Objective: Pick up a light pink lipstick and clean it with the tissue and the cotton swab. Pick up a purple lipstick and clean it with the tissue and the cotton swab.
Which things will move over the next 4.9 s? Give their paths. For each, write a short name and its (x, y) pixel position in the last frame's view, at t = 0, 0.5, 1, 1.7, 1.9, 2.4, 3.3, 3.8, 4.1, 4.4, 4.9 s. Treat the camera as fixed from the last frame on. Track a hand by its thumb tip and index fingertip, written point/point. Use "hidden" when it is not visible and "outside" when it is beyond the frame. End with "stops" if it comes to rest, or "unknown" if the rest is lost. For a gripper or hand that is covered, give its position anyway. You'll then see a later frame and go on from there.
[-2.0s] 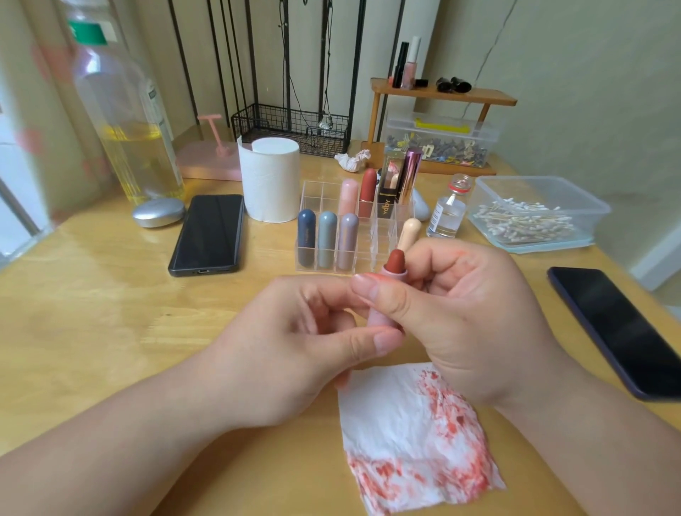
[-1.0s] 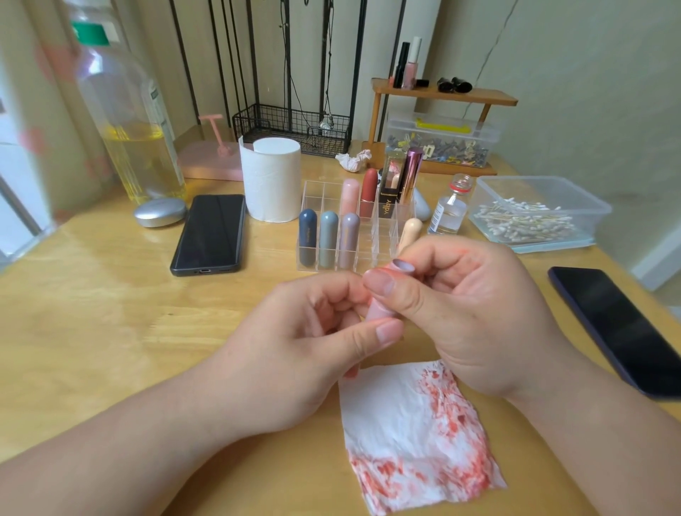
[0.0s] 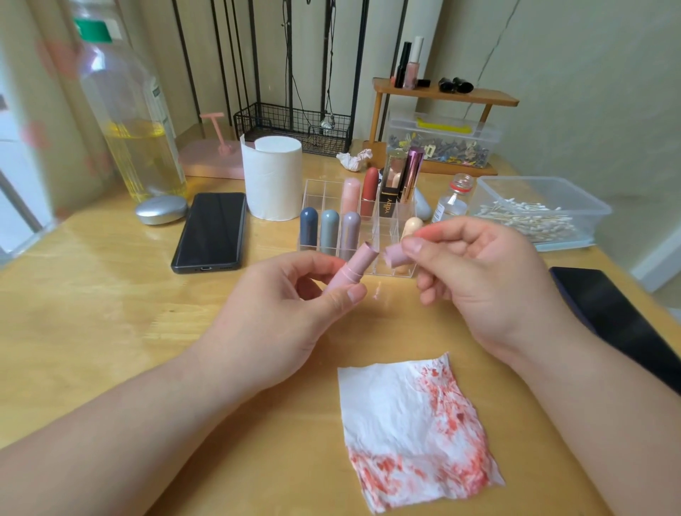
light pink lipstick tube: (350, 270) (347, 288) (366, 288) (365, 279) (364, 274) (388, 239) (386, 254) stops
light pink lipstick cap: (397, 255) (380, 268) (384, 277) (384, 259) (385, 254) (394, 213) (392, 230) stops
purple lipstick tube: (348, 247) (348, 247) (348, 247) (348, 247) (348, 247) (348, 247) (353, 201) (348, 297) (353, 304) (357, 277) (335, 284)
purple lipstick cap: (351, 223) (351, 223) (351, 223) (351, 223) (351, 223) (351, 223) (373, 164) (378, 273) (383, 286) (461, 227) (413, 270)
left hand: (364, 281)/(357, 274) (371, 289)/(364, 282) (377, 291)/(376, 314) (374, 281)/(383, 296) (381, 280)/(386, 280) (337, 247)/(321, 285) (336, 252)/(324, 258) (376, 308)/(358, 299) (380, 311)/(362, 310) (364, 296)/(360, 290) (353, 307)/(328, 304)
right hand: (406, 242)/(413, 239) (395, 255)/(396, 247) (393, 266)/(381, 252) (372, 265)/(387, 256) (377, 260)/(387, 245) (398, 202)/(393, 205) (383, 154)/(381, 145) (381, 268)/(391, 261) (378, 274)/(387, 279) (463, 224)/(474, 223) (429, 285)/(450, 282)

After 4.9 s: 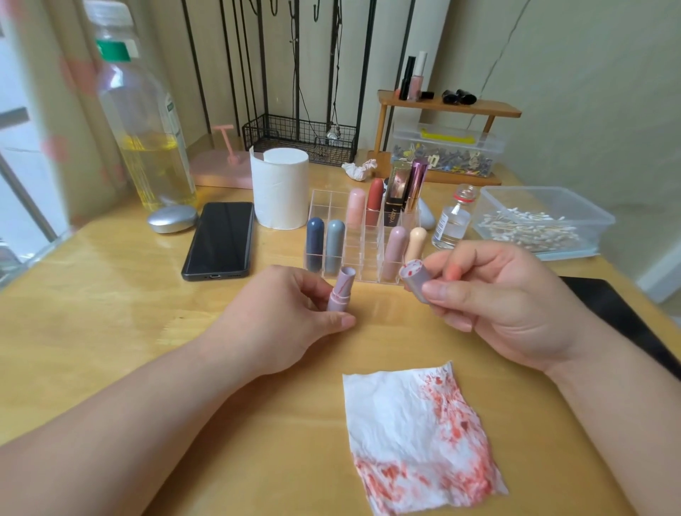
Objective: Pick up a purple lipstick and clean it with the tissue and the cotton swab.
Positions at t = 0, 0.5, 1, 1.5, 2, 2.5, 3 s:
purple lipstick cap: (417, 280) (399, 304) (398, 306) (394, 308) (404, 369) (385, 304) (380, 308)
red-stained white tissue: (419, 438) (419, 438) (419, 438) (419, 438) (423, 443) (438, 306) (449, 275)
left hand: (358, 316)/(333, 312) (355, 322)/(333, 315) (353, 302)/(309, 273) (423, 341)/(407, 307) (433, 397)/(419, 369) (412, 341)/(397, 313) (413, 334)/(395, 319)
right hand: (433, 295)/(453, 291) (408, 329)/(433, 317) (404, 327)/(430, 315) (400, 338)/(414, 320) (429, 398)/(441, 394) (452, 296)/(377, 266) (433, 263)/(408, 237)

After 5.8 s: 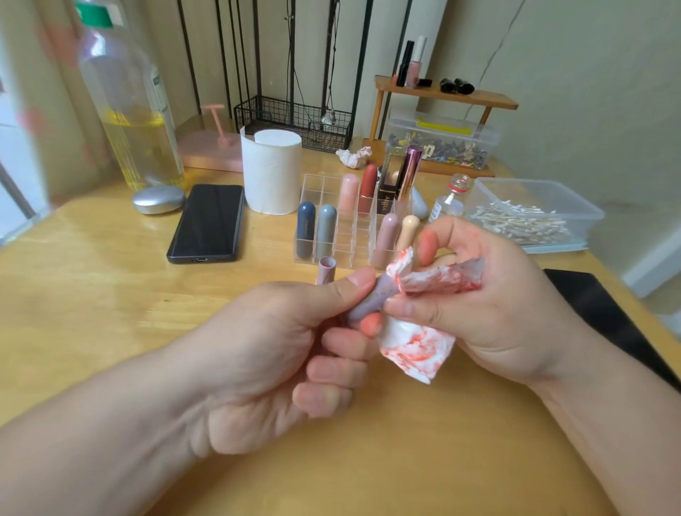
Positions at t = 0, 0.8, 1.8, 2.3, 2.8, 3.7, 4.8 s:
purple lipstick cap: (371, 299) (366, 297) (366, 292) (367, 286) (366, 294) (360, 290) (378, 312)
red-stained white tissue: (420, 314) (420, 318) (412, 317) (422, 314) (414, 332) (412, 331) (418, 335)
left hand: (379, 270)/(364, 323) (370, 273)/(362, 323) (376, 266)/(363, 320) (384, 294)/(356, 314) (389, 278)/(353, 336) (380, 280)/(347, 335) (387, 320)/(371, 360)
right hand: (382, 313)/(419, 260) (386, 304)/(424, 250) (386, 297)/(411, 255) (399, 300)/(409, 242) (391, 315)/(394, 246) (387, 325)/(378, 224) (397, 338)/(390, 281)

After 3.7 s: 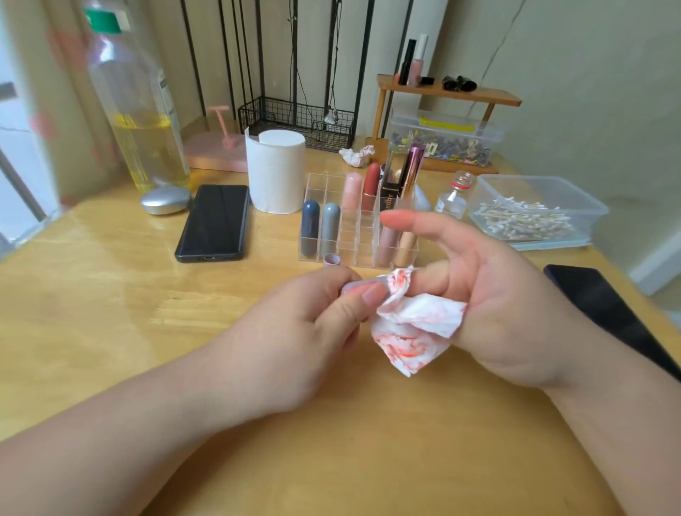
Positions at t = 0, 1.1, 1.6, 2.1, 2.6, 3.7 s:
purple lipstick cap: (364, 285) (382, 307) (349, 261) (380, 287) (354, 271) (370, 275)
red-stained white tissue: (414, 321) (420, 326) (485, 219) (441, 263) (405, 303) (416, 342)
cotton swab: hidden hidden (452, 291) hidden hidden (463, 243)
left hand: (383, 275)/(351, 328) (390, 315)/(375, 354) (362, 272)/(358, 280) (381, 317)/(396, 297) (367, 295)/(365, 294) (381, 311)/(381, 276)
right hand: (390, 319)/(381, 221) (400, 331)/(393, 276) (479, 243)/(454, 212) (446, 267)/(421, 267) (418, 314)/(421, 325) (471, 242)/(474, 251)

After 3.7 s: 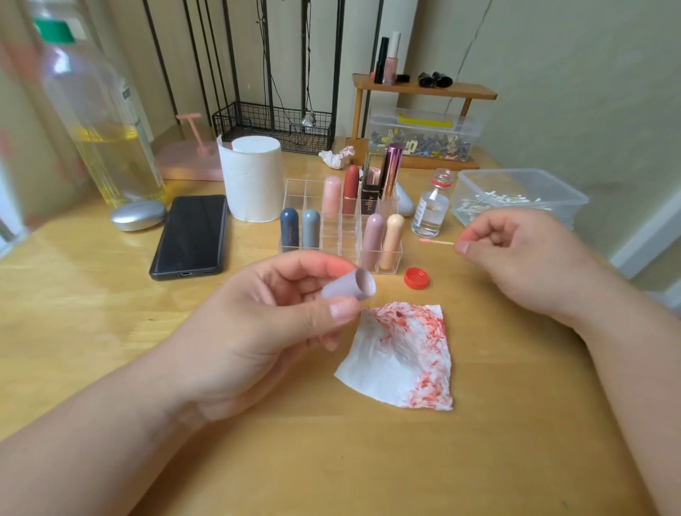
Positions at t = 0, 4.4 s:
purple lipstick cap: (349, 287) (364, 314)
left hand: (362, 325)/(361, 286) (380, 324)/(379, 309)

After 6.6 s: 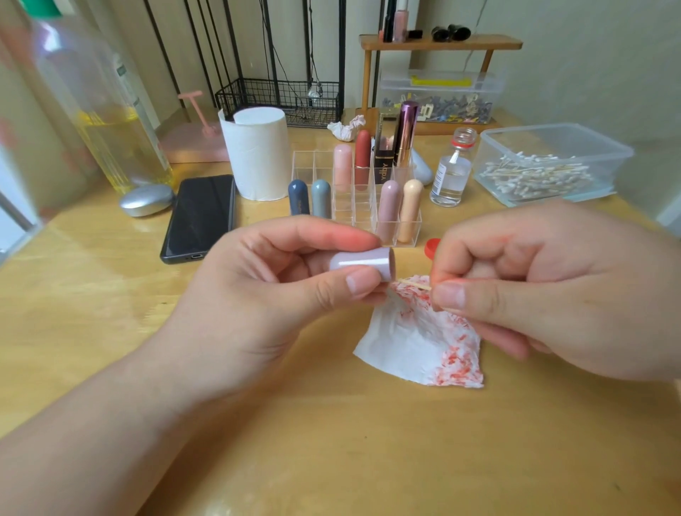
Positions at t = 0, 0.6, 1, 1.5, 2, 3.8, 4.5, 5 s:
purple lipstick cap: (364, 265) (347, 239) (375, 312) (376, 259) (372, 278) (349, 257) (330, 268) (345, 259)
red-stained white tissue: (425, 335) (425, 335) (425, 335) (475, 248) (435, 238) (404, 283) (389, 289) (404, 279)
cotton swab: (429, 287) (460, 259) (462, 263) hidden hidden hidden hidden hidden
left hand: (366, 285)/(378, 247) (352, 257)/(363, 240) (387, 326)/(389, 311) (386, 292)/(386, 253) (389, 292)/(379, 269) (349, 218)/(332, 293) (350, 215)/(307, 296) (372, 263)/(336, 280)
right hand: (440, 292)/(450, 311) (452, 266)/(473, 273) (450, 263)/(473, 268) (468, 142)/(413, 195) (415, 232)/(391, 219) (388, 299)/(386, 310) (391, 271)/(383, 308) (398, 287)/(385, 258)

